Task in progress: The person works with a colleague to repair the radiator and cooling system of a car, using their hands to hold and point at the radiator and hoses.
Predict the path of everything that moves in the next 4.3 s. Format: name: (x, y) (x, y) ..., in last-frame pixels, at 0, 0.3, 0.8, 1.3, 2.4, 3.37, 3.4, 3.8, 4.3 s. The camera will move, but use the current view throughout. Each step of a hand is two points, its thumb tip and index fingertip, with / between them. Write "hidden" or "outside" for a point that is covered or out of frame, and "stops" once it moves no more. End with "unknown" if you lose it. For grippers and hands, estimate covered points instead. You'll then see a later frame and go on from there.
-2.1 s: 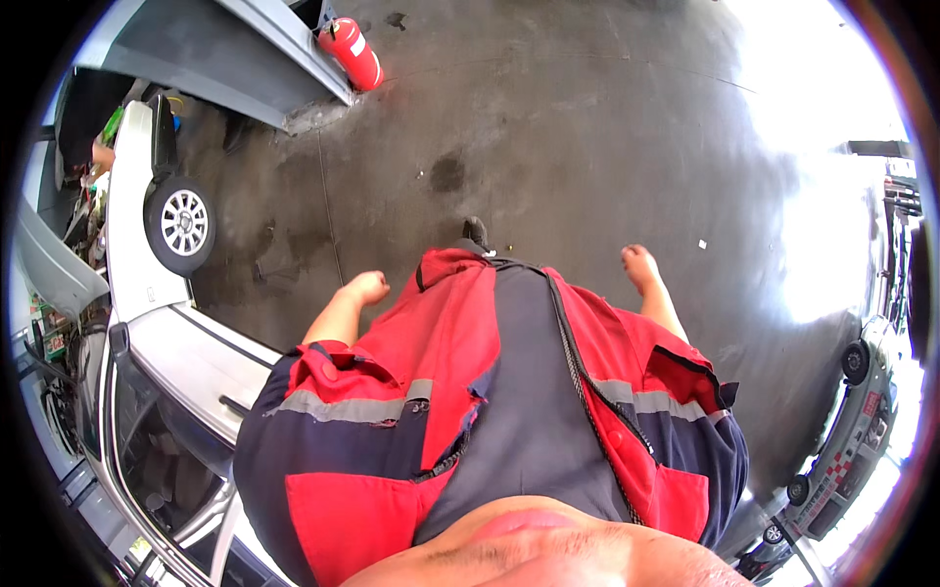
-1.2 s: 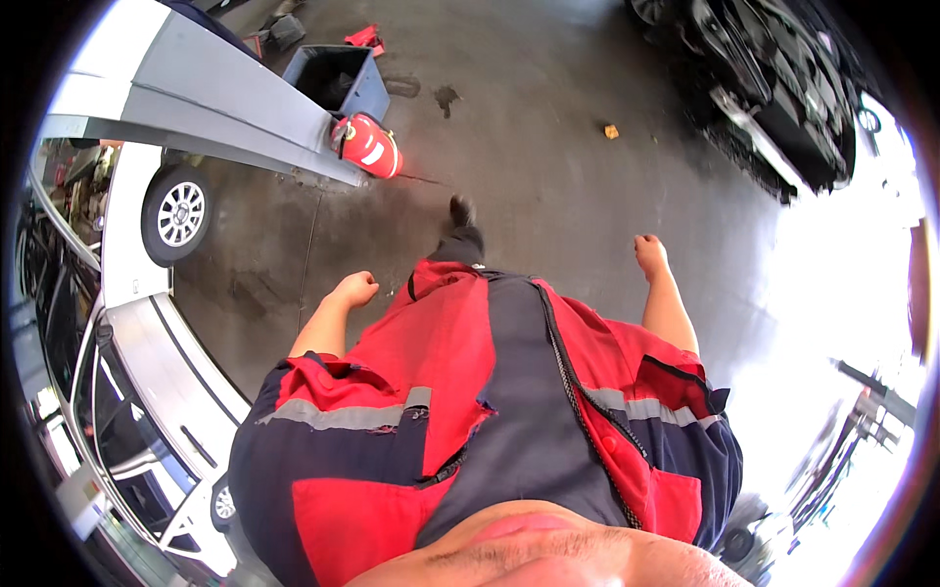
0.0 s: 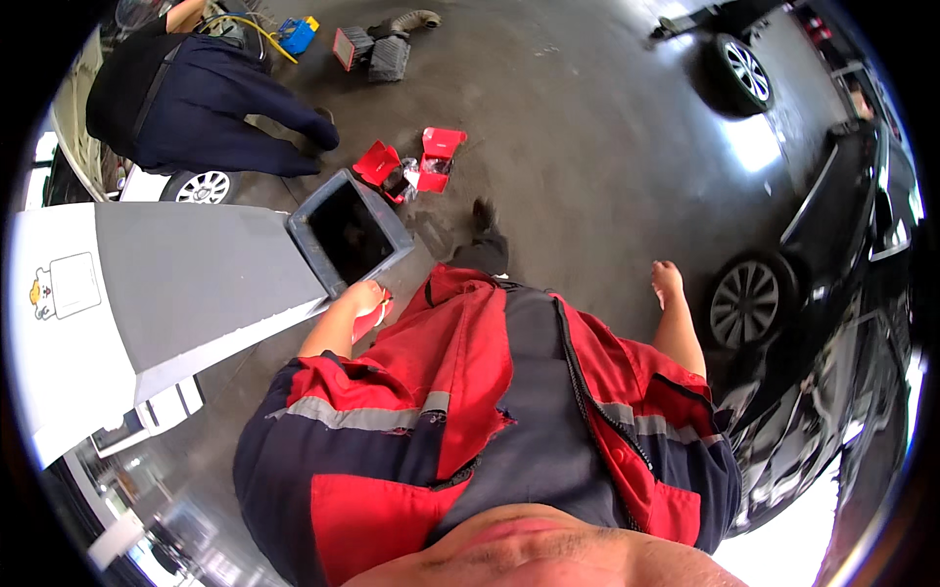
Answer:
left hand: (382, 294)/(379, 295) (398, 211)/(394, 214) (433, 35)/(428, 41) (422, 26)/(418, 36) outside outside outside outside outside/(293, 0)
right hand: (655, 262)/(652, 264) (630, 204)/(629, 203) (643, 137)/(643, 144) outside outside outside outside outside outside

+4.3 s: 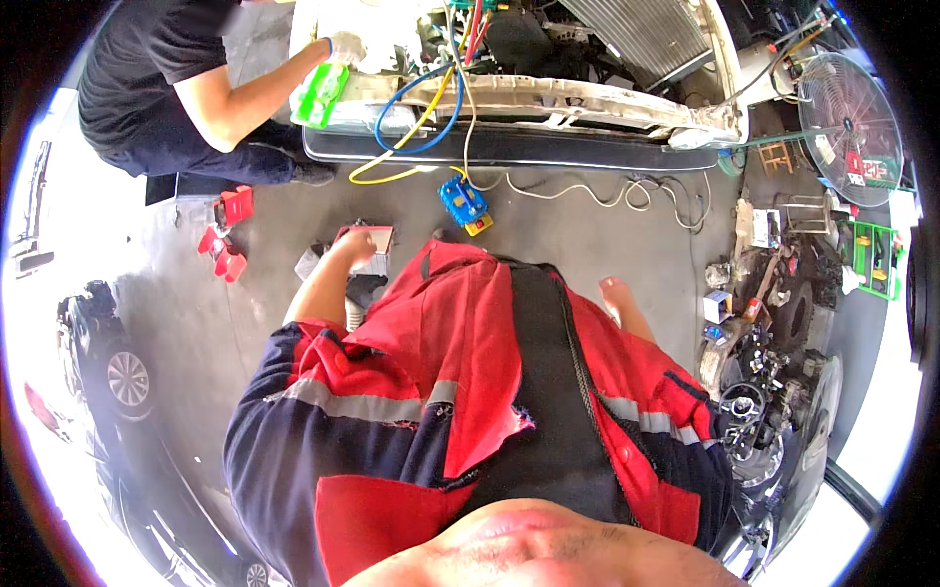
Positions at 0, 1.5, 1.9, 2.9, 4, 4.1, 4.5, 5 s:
right hand: (599, 282)/(603, 281) (605, 241)/(605, 246) (598, 250)/(601, 254) (599, 244)/(604, 251) (595, 252)/(593, 257) (595, 252)/(594, 256) stops

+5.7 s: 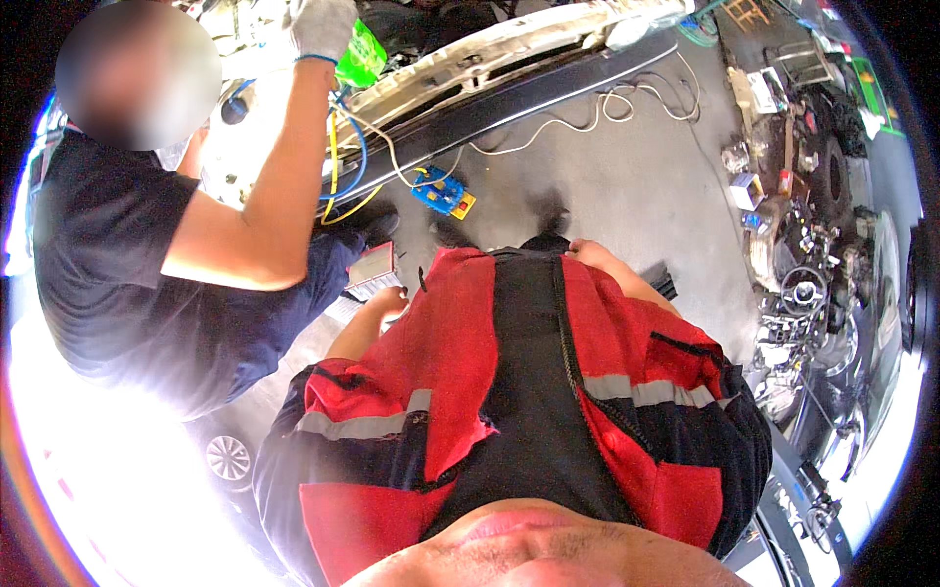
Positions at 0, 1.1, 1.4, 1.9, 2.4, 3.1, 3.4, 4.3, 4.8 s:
left hand: (408, 301)/(406, 298) (546, 171)/(535, 172) (596, 112)/(585, 114) (522, 184)/(513, 187) (615, 154)/(606, 160) (627, 133)/(614, 143) (619, 150)/(606, 158) (626, 153)/(614, 160) (617, 162)/(608, 162)
right hand: (567, 254)/(572, 250) (683, 253)/(683, 256) (716, 182)/(718, 183) (688, 70)/(686, 71) (677, 26)/(675, 4) (663, 13)/(671, 20) (665, 15)/(671, 20) stops

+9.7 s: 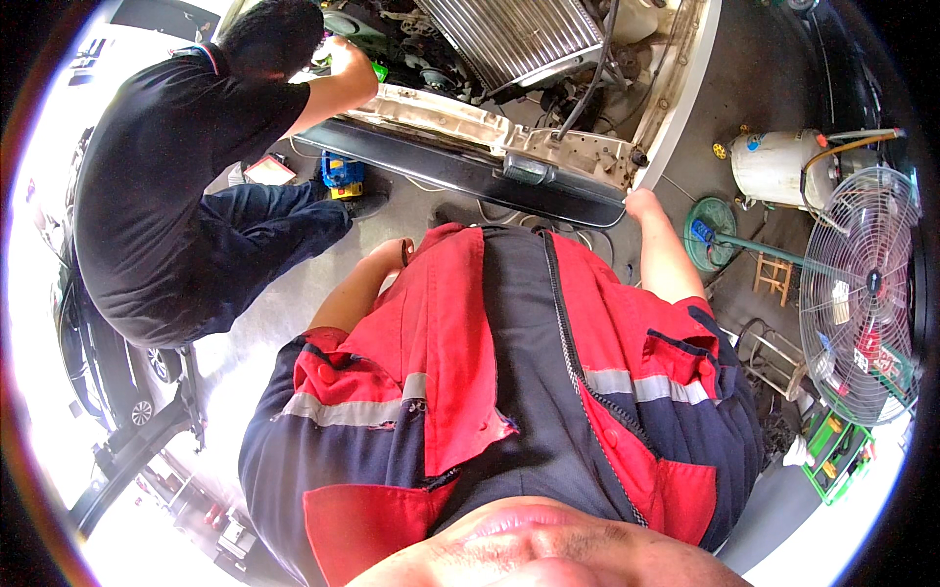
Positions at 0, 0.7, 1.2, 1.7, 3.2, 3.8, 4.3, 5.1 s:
left hand: (416, 258)/(408, 254) (418, 254)/(408, 251) (418, 250)/(409, 247) (415, 238)/(410, 236) (215, 379)/(136, 327) (347, 230)/(347, 141) (242, 228)/(175, 88) (384, 280)/(378, 271)

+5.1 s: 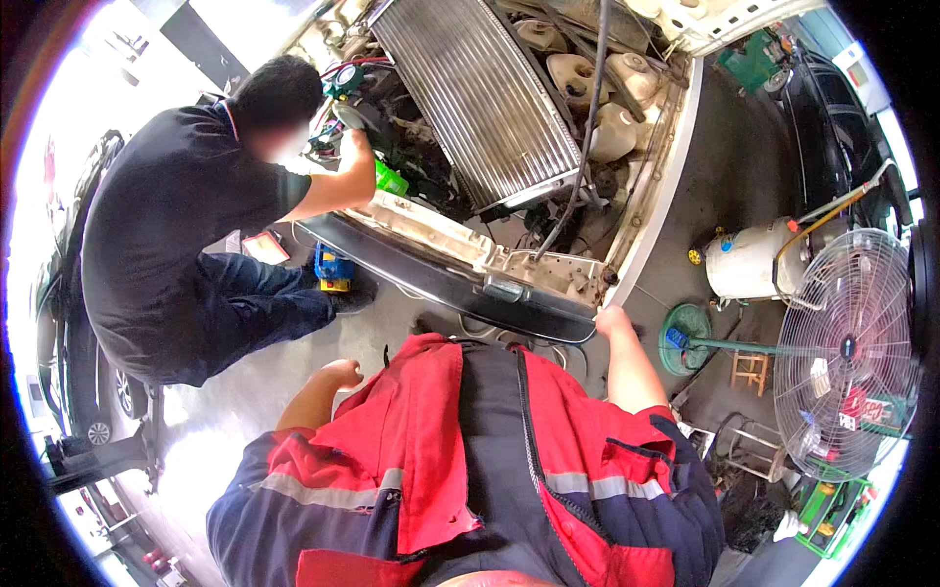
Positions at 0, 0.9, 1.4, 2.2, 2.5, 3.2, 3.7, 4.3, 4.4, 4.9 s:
left hand: (361, 378)/(357, 369) (372, 355)/(367, 348) (383, 352)/(382, 348) (386, 356)/(382, 349) (384, 356)/(379, 349) (386, 356)/(382, 348) (386, 357)/(384, 351) (391, 351)/(388, 346) (393, 344)/(390, 341) (483, 242)/(481, 235)

